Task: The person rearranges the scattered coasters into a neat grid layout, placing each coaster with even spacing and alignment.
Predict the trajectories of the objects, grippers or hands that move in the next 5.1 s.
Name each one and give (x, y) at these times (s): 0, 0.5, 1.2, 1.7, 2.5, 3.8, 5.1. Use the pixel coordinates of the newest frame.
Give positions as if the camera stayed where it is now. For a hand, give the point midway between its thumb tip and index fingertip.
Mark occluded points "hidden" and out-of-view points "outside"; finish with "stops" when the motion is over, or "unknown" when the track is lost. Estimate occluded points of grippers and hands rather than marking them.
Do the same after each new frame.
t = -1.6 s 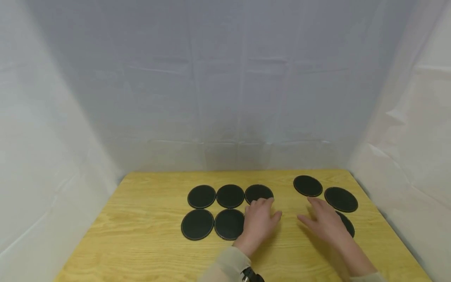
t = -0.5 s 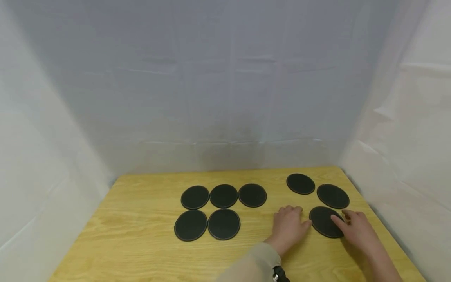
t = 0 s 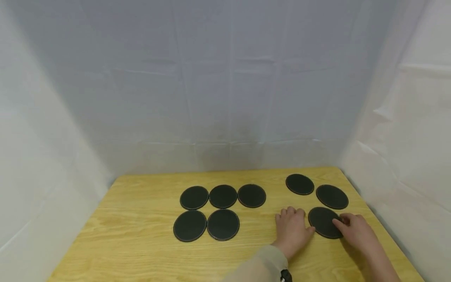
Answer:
round black coaster: (326, 222) (326, 222) (323, 218) (308, 214) (270, 212) (256, 220) (256, 224)
left hand: (301, 219) (300, 219) (299, 217) (285, 210) (249, 210) (236, 218) (237, 220)
right hand: (328, 216) (329, 216) (328, 210) (315, 207) (276, 206) (263, 212) (262, 216)

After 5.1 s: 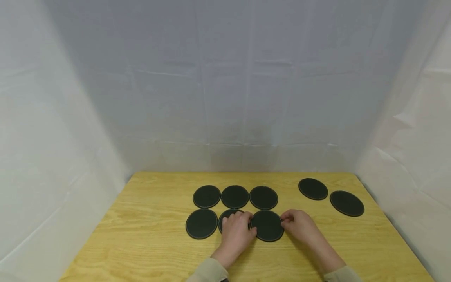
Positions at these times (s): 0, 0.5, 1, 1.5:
left hand: (247, 220) (248, 220) (248, 219) (266, 201)
right hand: (273, 219) (273, 219) (274, 218) (293, 200)

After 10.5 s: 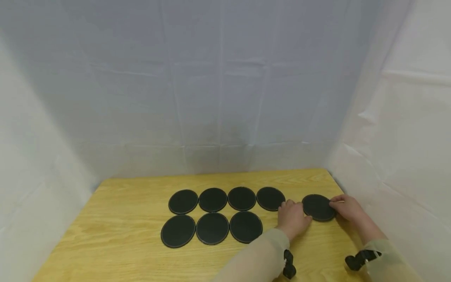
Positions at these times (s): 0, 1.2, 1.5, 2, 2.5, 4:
round black coaster: (319, 207) (288, 219) (285, 222) (282, 226) (281, 227) hidden
left hand: (298, 210) (268, 219) (265, 223) (262, 224) (261, 224) unknown
right hand: (321, 200) (292, 210) (288, 212) (286, 216) (285, 219) unknown

